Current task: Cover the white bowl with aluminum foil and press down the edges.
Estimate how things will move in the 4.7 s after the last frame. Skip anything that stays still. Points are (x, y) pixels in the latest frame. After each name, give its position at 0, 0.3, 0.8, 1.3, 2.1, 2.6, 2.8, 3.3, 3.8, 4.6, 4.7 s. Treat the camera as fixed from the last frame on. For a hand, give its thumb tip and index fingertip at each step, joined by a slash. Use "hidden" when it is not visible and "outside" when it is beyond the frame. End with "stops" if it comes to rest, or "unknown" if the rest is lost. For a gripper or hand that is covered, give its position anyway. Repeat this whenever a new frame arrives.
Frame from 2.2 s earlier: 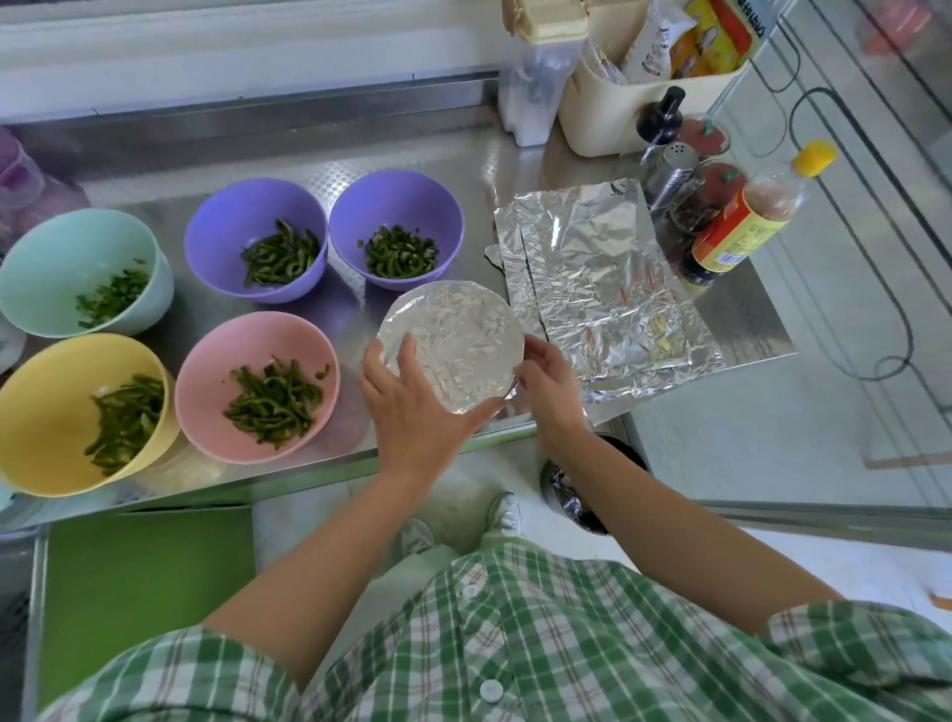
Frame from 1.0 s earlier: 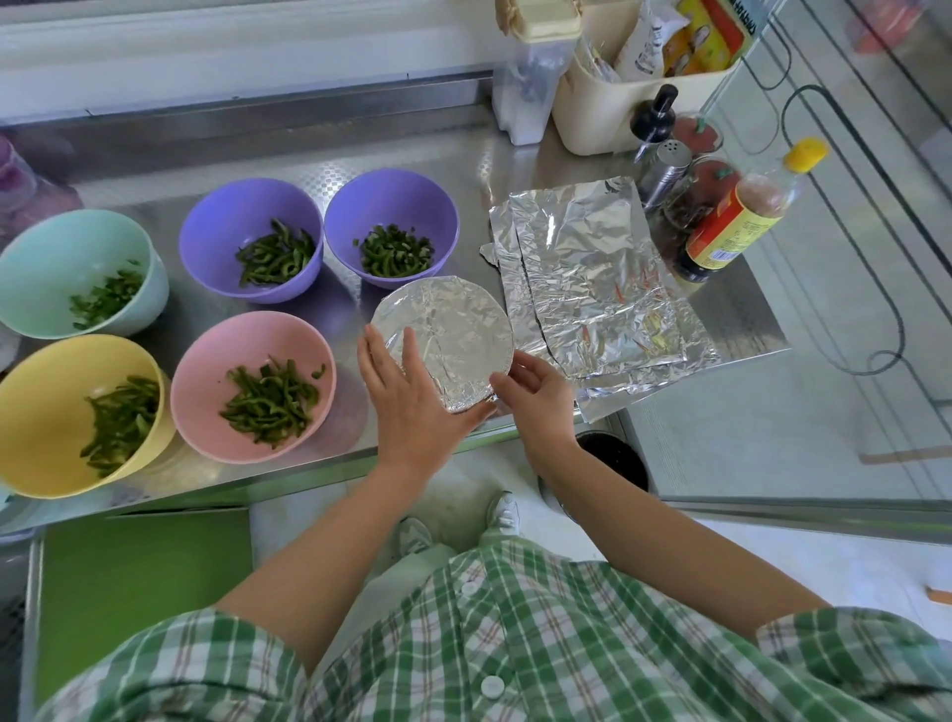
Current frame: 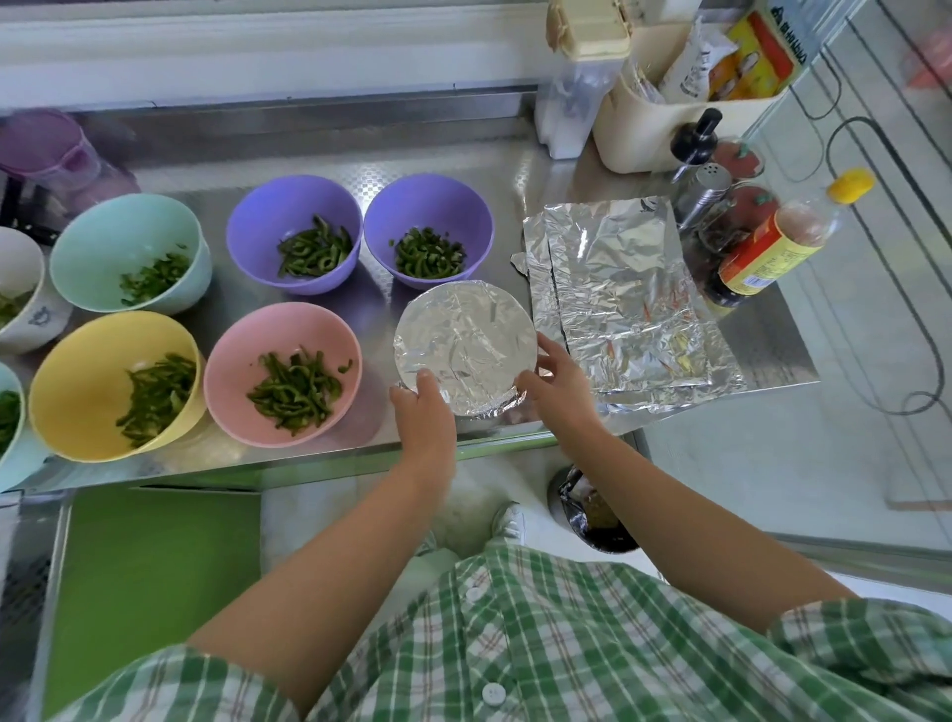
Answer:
foil-covered white bowl: (466, 347) (464, 345) (469, 342) (465, 355) (473, 361) (476, 364) (479, 366) (480, 366) (478, 368) (464, 350) (462, 350)
left hand: (421, 372)/(419, 382) (401, 360)/(409, 361) (405, 355)/(423, 366) (396, 355)/(414, 356) (406, 351)/(419, 359) (409, 344)/(418, 356) (417, 339)/(425, 353) (421, 313)/(428, 299) (438, 308)/(459, 316) (395, 342)/(409, 336) (387, 349)/(399, 346)
right hand: (521, 379)/(531, 337) (529, 358)/(531, 344) (531, 365)/(521, 345) (530, 309)/(527, 304) (534, 335)/(535, 357) (493, 291)/(481, 275) (478, 298)/(465, 293) (532, 324)/(532, 328) (528, 340)/(523, 369) (535, 345)/(528, 339) (532, 340)/(526, 335)

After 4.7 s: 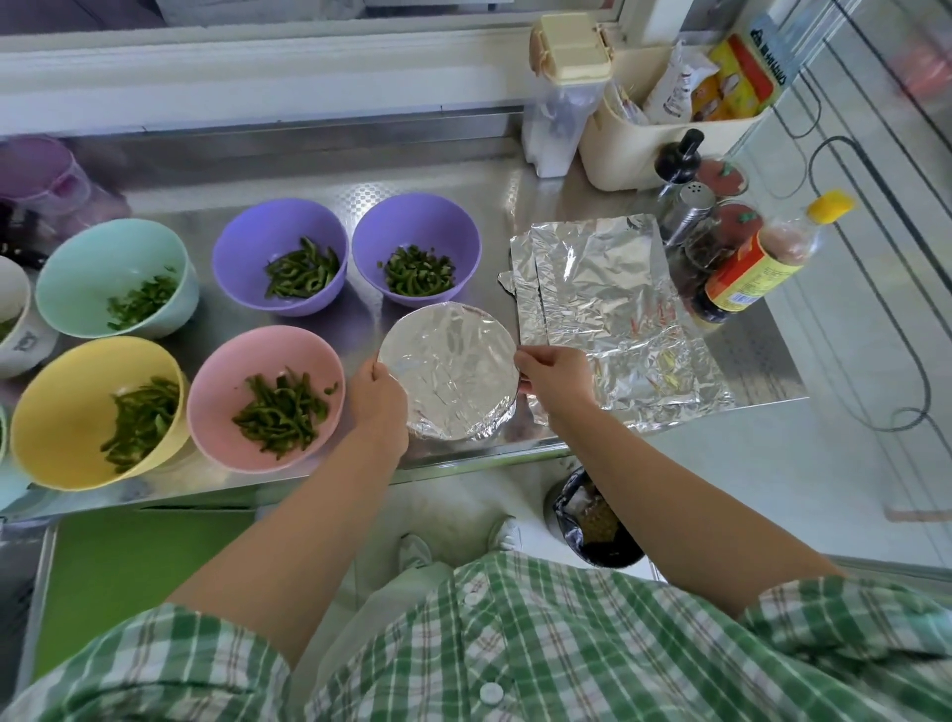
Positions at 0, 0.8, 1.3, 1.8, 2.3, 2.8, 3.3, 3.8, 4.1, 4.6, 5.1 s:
left hand: (371, 371)/(384, 367) (387, 397)/(392, 373) (384, 394)/(392, 369) (386, 397)/(397, 372) (388, 394)/(393, 370) (384, 392)/(395, 369) (385, 389)/(396, 365) (402, 403)/(406, 383) (408, 402)/(410, 396) (420, 413)/(421, 396) (406, 402)/(402, 369)
right hand: (517, 360)/(512, 355) (516, 389)/(518, 390) (518, 375)/(525, 387) (512, 379)/(523, 389) (501, 404)/(513, 409) (517, 370)/(522, 369) (515, 361)/(523, 364) (517, 375)/(523, 376) (505, 392)/(516, 405) (496, 402)/(503, 407) (495, 400)/(503, 408)

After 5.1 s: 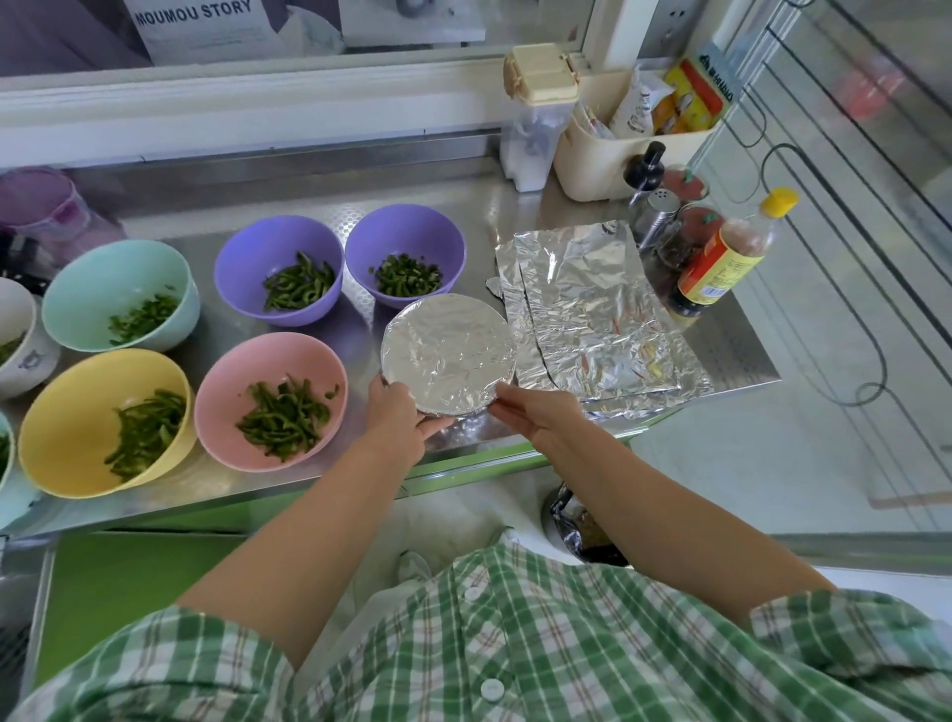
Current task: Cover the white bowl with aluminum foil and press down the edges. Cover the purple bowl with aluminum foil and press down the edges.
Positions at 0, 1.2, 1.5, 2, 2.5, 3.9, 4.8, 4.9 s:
foil-covered white bowl: (448, 354) (447, 352) (446, 353) (462, 316) (538, 271) (518, 238) (415, 221) (416, 221)
purple bowl of chopped peppers: (405, 255) (405, 255) (405, 255) (405, 255) (405, 255) (447, 378) stops
left hand: (406, 398)/(400, 369) (410, 396)/(401, 368) (408, 397)/(400, 371) (414, 367)/(411, 345) (408, 294)/(409, 309) (386, 327)/(374, 341) (389, 263)/(390, 249) (389, 265)/(387, 253)
right hand: (491, 392)/(498, 399) (498, 375)/(501, 380) (489, 380)/(478, 384) (508, 348)/(492, 338) (568, 309)/(560, 313) (547, 266)/(544, 272) (435, 260)/(442, 261) (434, 260)/(441, 260)

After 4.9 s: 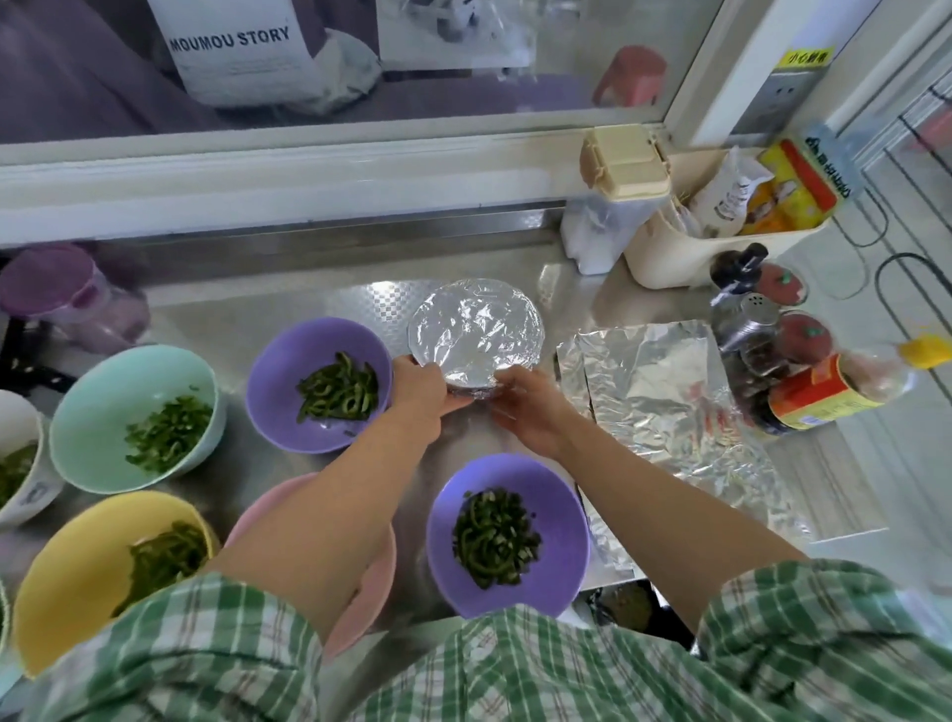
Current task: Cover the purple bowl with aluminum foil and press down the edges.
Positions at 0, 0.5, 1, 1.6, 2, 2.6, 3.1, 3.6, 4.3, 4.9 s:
aluminum foil sheet: (674, 426) (674, 426) (674, 426) (674, 426) (674, 426) (674, 426) (655, 431) (655, 437) (631, 449) (514, 520)
left hand: (439, 374)/(437, 356) (431, 366)/(425, 345) (436, 370)/(423, 346) (425, 370)/(422, 341) (425, 375)/(419, 382) (615, 489)/(632, 500) (644, 526)/(653, 526) (640, 510)/(658, 524) (620, 448)/(618, 457) (446, 524)/(433, 572)
right hand: (494, 378)/(504, 383) (537, 349)/(523, 347) (515, 372)/(524, 378) (525, 364)/(534, 367) (544, 365)/(544, 371) (680, 520)/(671, 492) (750, 502)/(764, 491) (752, 487)/(754, 483) (752, 494)/(735, 504) (594, 506)/(604, 521)

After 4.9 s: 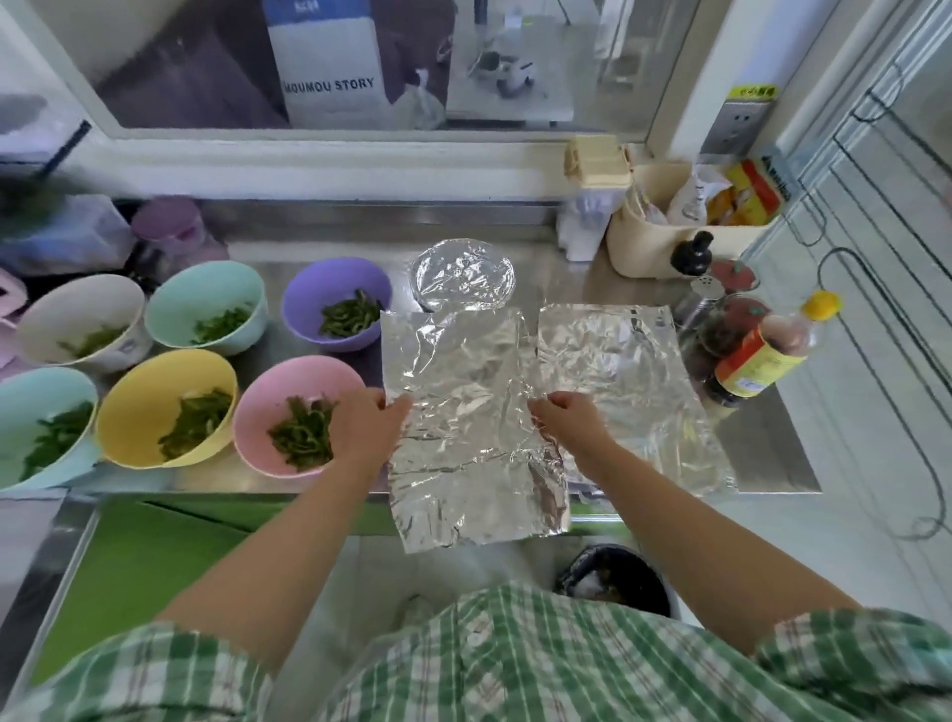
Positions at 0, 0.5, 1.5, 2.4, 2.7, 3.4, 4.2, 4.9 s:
left hand: (406, 393)/(388, 420) (399, 403)/(384, 419) (455, 429)/(432, 393) (491, 504)/(439, 403) (491, 504)/(436, 402) (450, 427)/(407, 385) (435, 418)/(413, 399) (438, 407)/(429, 377)
right hand: (529, 406)/(535, 419) (521, 416)/(522, 421) (540, 412)/(538, 426) (492, 417)/(513, 380) (495, 413)/(509, 382) (521, 393)/(533, 358) (515, 395)/(518, 375) (506, 429)/(549, 406)

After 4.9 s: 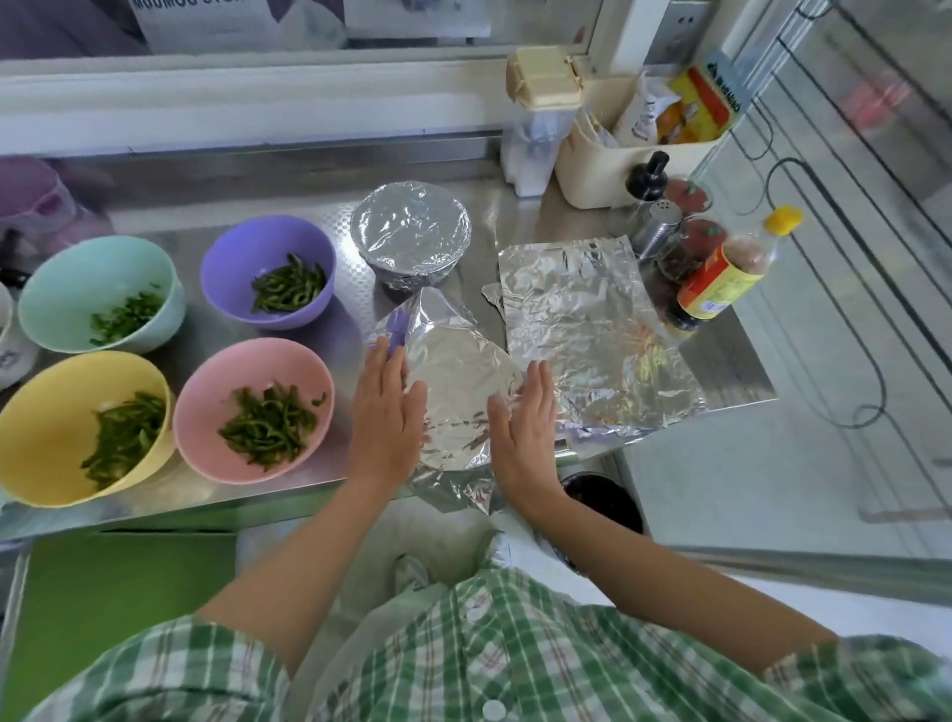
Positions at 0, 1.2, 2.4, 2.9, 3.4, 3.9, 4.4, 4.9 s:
aluminum foil sheet: (457, 396) (427, 399) (432, 399) (438, 393) (438, 384) (454, 389) (453, 388) (439, 382)
left hand: (416, 378)/(398, 345) (406, 409)/(357, 394) (480, 463)/(405, 369) (458, 464)/(410, 359) (476, 451)/(397, 366) (465, 470)/(420, 355) (470, 456)/(415, 347) (387, 435)/(375, 355)
right hand: (494, 392)/(533, 359) (467, 350)/(463, 329) (489, 362)/(497, 335) (491, 371)/(497, 355) (456, 341)/(447, 322) (485, 322)/(485, 303) (481, 333)/(469, 322) (494, 380)/(498, 359)

